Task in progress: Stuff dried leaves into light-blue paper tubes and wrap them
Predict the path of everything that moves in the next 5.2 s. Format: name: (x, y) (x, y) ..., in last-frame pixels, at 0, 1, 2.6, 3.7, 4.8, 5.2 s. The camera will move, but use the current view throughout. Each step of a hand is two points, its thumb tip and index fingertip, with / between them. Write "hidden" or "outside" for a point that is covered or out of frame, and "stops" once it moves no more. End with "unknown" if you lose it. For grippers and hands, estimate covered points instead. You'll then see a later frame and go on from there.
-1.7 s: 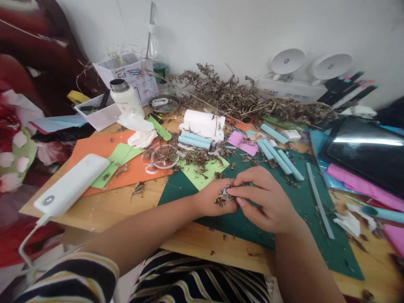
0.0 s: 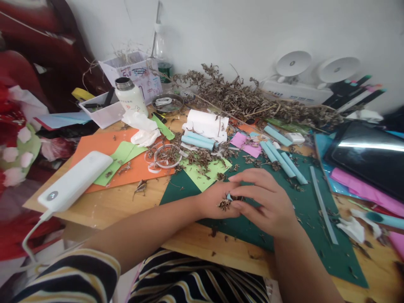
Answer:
clump of crumbled dried leaves: (227, 203) (229, 206) (237, 195) hidden (236, 197) (237, 195)
left hand: (249, 214)/(243, 205) (241, 213)/(242, 208) (244, 209)/(237, 202) (244, 208)/(245, 204) stops
right hand: (234, 199)/(231, 196) (238, 197)/(240, 191) (239, 204)/(233, 207) (232, 196)/(233, 199) (244, 201)/(237, 196) (251, 215)/(240, 209)

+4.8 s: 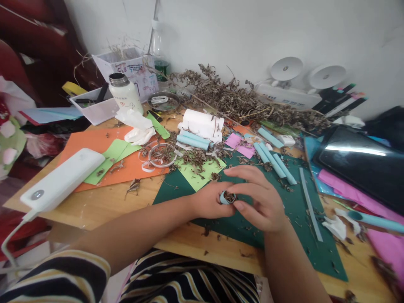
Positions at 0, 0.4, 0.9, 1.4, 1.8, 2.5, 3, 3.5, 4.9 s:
left hand: (236, 208)/(234, 205) (234, 209)/(231, 205) (237, 210)/(233, 205) (235, 211)/(228, 204) (236, 208)/(229, 204) (236, 207)/(231, 201) (239, 207)/(230, 206) (231, 209)/(230, 209) (236, 208)/(244, 204)
right hand: (236, 201)/(230, 196) (243, 215)/(233, 208) (243, 206)/(233, 204) (236, 203)/(230, 200) (244, 201)/(233, 199) (233, 199)/(226, 206) (252, 215)/(249, 208) (240, 202)/(229, 190) (230, 224)/(231, 224)

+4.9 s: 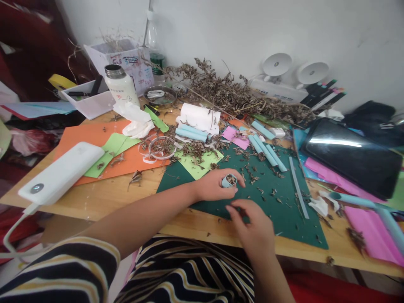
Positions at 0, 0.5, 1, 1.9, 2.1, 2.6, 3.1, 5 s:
left hand: (235, 192)/(242, 188) (233, 194)/(237, 189) (236, 192)/(232, 187) (237, 193)/(231, 187) (237, 192)/(234, 186) (236, 191)/(232, 187) (235, 192)/(234, 190) (244, 196)/(230, 188)
right hand: (230, 207)/(230, 207) (231, 178)/(233, 179) (233, 188)/(227, 181) (234, 188)/(229, 181) (228, 191)/(225, 184) (237, 192)/(231, 180) (336, 193)/(315, 190) (268, 135)/(263, 132)

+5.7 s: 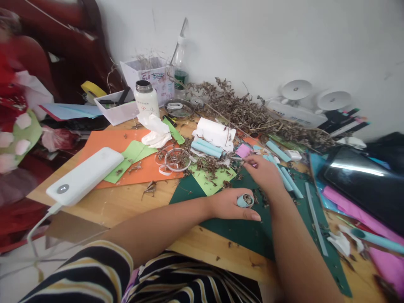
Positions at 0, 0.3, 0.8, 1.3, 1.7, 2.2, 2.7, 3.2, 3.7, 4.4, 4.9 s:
light-blue paper tube: (245, 201) (244, 204) (231, 189) (227, 182) (228, 184) (229, 190) (235, 193) (240, 201) (238, 197) hidden hidden
small dried leaf sprig: (242, 162) (259, 172) (250, 178) (240, 181) (246, 186) (239, 184) (246, 191) (247, 198) hidden hidden hidden
left hand: (262, 220)/(247, 208) (263, 222)/(247, 212) (246, 192)/(246, 180) (242, 184)/(237, 184) (250, 188)/(236, 190) (253, 195)/(240, 197) (256, 208)/(245, 204) (261, 222)/(246, 206) (249, 201)/(249, 197) (244, 200)/(243, 191) (244, 194)/(248, 188)
right hand: (246, 165)/(244, 162) (262, 174)/(261, 173) (255, 181)/(255, 179) (245, 186)/(241, 181) (245, 188)/(242, 176) (247, 192)/(240, 187) (253, 194)/(246, 192) (256, 200)/(251, 198) (252, 208)/(242, 202) (244, 201)/(243, 202) (243, 200)/(247, 203)

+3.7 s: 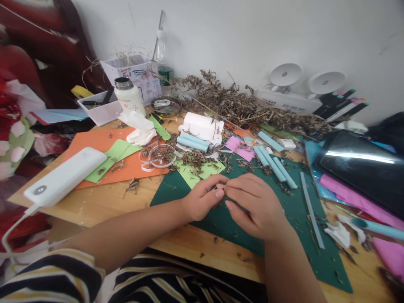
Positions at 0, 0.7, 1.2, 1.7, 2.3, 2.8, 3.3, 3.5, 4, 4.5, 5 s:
pinch of dried leaves: hidden hidden hidden hidden hidden (241, 164) (228, 180) (219, 185) (218, 193) (217, 196) (218, 197)
left hand: (223, 192)/(230, 189) (218, 191)/(221, 182) (218, 185)/(225, 179) (224, 192)/(234, 175) (226, 205)/(238, 198) (227, 199)/(227, 206) (207, 182)/(228, 198) (207, 184)/(231, 197) (220, 190)/(218, 200) (223, 196)/(221, 194) (219, 203)/(233, 196)
right hand: (229, 200)/(218, 194) (220, 193)/(219, 194) (220, 192)/(224, 194) (219, 194)/(217, 158) (252, 163)/(249, 153) (244, 165)/(242, 166) (230, 178)/(229, 177) (220, 185)/(216, 184) (227, 197)/(217, 197) (222, 192)/(219, 169) (219, 198)/(215, 169)

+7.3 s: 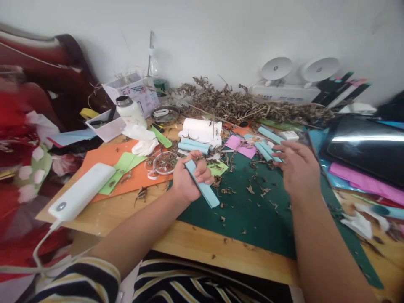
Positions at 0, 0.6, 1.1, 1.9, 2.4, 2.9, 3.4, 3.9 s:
light-blue paper tube: (202, 183) (207, 187) (221, 206) (226, 202) (226, 201) (222, 203) hidden hidden
dried leaf piece: hidden hidden hidden (257, 165) (246, 173) (223, 198) (227, 202) hidden
left hand: (195, 157)/(200, 156) (203, 167)/(215, 158) (234, 202)/(239, 216) (233, 208)/(229, 211) (235, 195)/(228, 210) (216, 193)/(229, 209) (224, 192)/(229, 211) (233, 202)/(228, 214)
right hand: (286, 151)/(280, 145) (277, 162)/(269, 159) (252, 165)/(254, 159) (256, 165)/(252, 163) (249, 174)/(246, 172) (229, 197)/(223, 199) (232, 199)/(224, 202) (230, 207)/(224, 186)

